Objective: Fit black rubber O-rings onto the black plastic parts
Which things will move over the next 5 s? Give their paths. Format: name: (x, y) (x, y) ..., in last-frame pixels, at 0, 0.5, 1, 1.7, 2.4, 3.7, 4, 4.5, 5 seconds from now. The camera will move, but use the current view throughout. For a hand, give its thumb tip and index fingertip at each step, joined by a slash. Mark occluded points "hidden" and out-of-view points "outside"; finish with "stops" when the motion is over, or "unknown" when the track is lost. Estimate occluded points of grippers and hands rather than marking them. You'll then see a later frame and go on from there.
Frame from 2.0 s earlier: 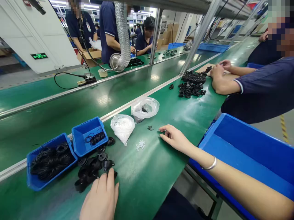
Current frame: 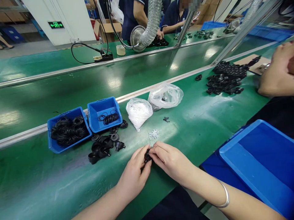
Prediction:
round black plastic part: (147, 156) (147, 155) (146, 153) (148, 154) (150, 152) (157, 150) (194, 103) (203, 86) (203, 86)
round black plastic part: (119, 145) (119, 145) (119, 145) (119, 145) (119, 145) (119, 145) (118, 143) (116, 138) (129, 148)
left hand: (149, 162)/(150, 145) (149, 161)/(149, 146) (150, 158)/(150, 146) (149, 160)/(149, 145) (148, 158)/(148, 145) (154, 162)/(151, 145) (125, 145)/(123, 135) (114, 146)/(116, 141) (130, 153)/(129, 156)
right hand: (152, 154)/(150, 157) (154, 151)/(154, 155) (172, 122)/(170, 125) (151, 153)/(149, 155) (156, 161)/(145, 152) (163, 155)/(159, 144) (197, 113)/(196, 107) (161, 131)/(159, 132) (163, 133)/(163, 135)

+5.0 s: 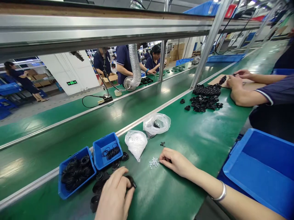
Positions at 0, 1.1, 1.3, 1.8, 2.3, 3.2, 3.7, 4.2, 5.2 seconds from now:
round black plastic part: (130, 182) (139, 188) (139, 186) (142, 187) (142, 186) (145, 185) (148, 185) (147, 183) (145, 185)
left hand: (131, 186)/(130, 190) (147, 185)/(150, 179) (145, 182)/(147, 182) (144, 182)/(147, 185) (140, 181)/(148, 177) (148, 194)/(149, 176) (151, 188)/(153, 177) (150, 186)/(152, 176) (151, 190)/(151, 176)
right hand: (161, 160)/(162, 162) (162, 163)/(164, 166) (162, 165)/(164, 167) (162, 167)/(163, 170) (162, 172)/(162, 172) (152, 192)/(146, 189) (167, 147)/(166, 147) (162, 159)/(164, 162) (156, 191)/(148, 186)

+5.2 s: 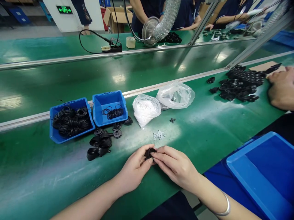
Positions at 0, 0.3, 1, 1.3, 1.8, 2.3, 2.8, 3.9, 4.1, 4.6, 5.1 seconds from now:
round black plastic part: (150, 154) (151, 154) (154, 155) (155, 155) (155, 154) (153, 154) (150, 161) (230, 98) stops
round black plastic part: hidden hidden hidden hidden hidden hidden hidden hidden (124, 136) (131, 139) (153, 156)
left hand: (154, 159)/(156, 147) (154, 159)/(156, 147) (151, 160)/(155, 146) (151, 161)/(155, 146) (151, 160)/(155, 146) (152, 159)/(155, 146) (155, 160)/(157, 150) (119, 138)/(119, 129) (125, 140)/(122, 132) (131, 142)/(132, 136) (154, 156)/(158, 151)
right hand: (159, 161)/(152, 155) (158, 165)/(151, 155) (159, 168)/(152, 154) (159, 166)/(152, 153) (160, 168)/(151, 154) (161, 167)/(150, 155) (158, 169)/(152, 154) (205, 126)/(204, 121) (191, 131)/(187, 127) (169, 135)/(168, 137) (171, 136)/(169, 139)

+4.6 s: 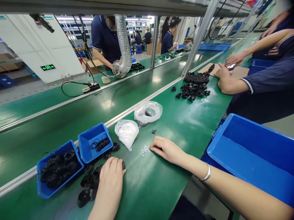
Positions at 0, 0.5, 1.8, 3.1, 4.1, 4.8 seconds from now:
round black plastic part: (122, 165) (139, 175) (142, 174) stops
left hand: (123, 168)/(122, 161) (139, 174)/(143, 168) (146, 179)/(145, 163) stops
right hand: (153, 148)/(153, 150) (154, 149)/(154, 152) (154, 151)/(151, 151) (147, 176)/(141, 176) (154, 182)/(140, 172) (155, 182)/(141, 174)

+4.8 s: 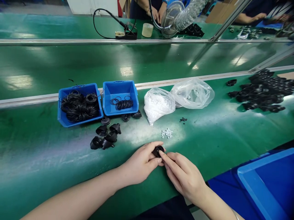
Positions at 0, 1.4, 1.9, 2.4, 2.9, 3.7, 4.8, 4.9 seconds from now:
round black plastic part: (158, 152) (158, 151) (160, 153) (161, 160) (163, 166) hidden hidden hidden
round black plastic part: (137, 115) (137, 115) (137, 115) (137, 115) (137, 115) (138, 113) (155, 161) (153, 158)
left hand: (162, 161)/(164, 145) (162, 161)/(164, 146) (165, 163)/(167, 147) (164, 158)/(167, 150) (166, 164)/(169, 154) (136, 119)/(144, 114) (164, 157)/(163, 154) (159, 151)/(163, 154)
right hand: (169, 166)/(162, 154) (170, 165)/(160, 152) (171, 164)/(165, 150) (163, 166)/(159, 152) (162, 172)/(159, 159) (222, 130)/(223, 123) (181, 134)/(176, 135) (183, 136)/(178, 136)

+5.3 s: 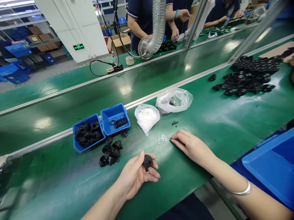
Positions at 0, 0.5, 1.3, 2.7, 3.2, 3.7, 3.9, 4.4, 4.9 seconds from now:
round black plastic part: (147, 162) (147, 162) (146, 165) (154, 165) (154, 163) (154, 163) (153, 162) stops
left hand: (143, 150)/(154, 158) (143, 151)/(153, 159) (156, 166)/(153, 161) (158, 171)/(159, 160) (158, 169)/(158, 158) (155, 171)/(156, 157) (154, 170)/(157, 157) (154, 168)/(156, 156) (153, 167)/(156, 156)
right hand: (174, 140)/(173, 142) (175, 141)/(174, 143) (173, 144)/(173, 148) (178, 134)/(176, 133) (174, 136)/(172, 137) (158, 165)/(154, 163) (157, 165)/(153, 164) (162, 175)/(150, 160) (161, 175)/(150, 160)

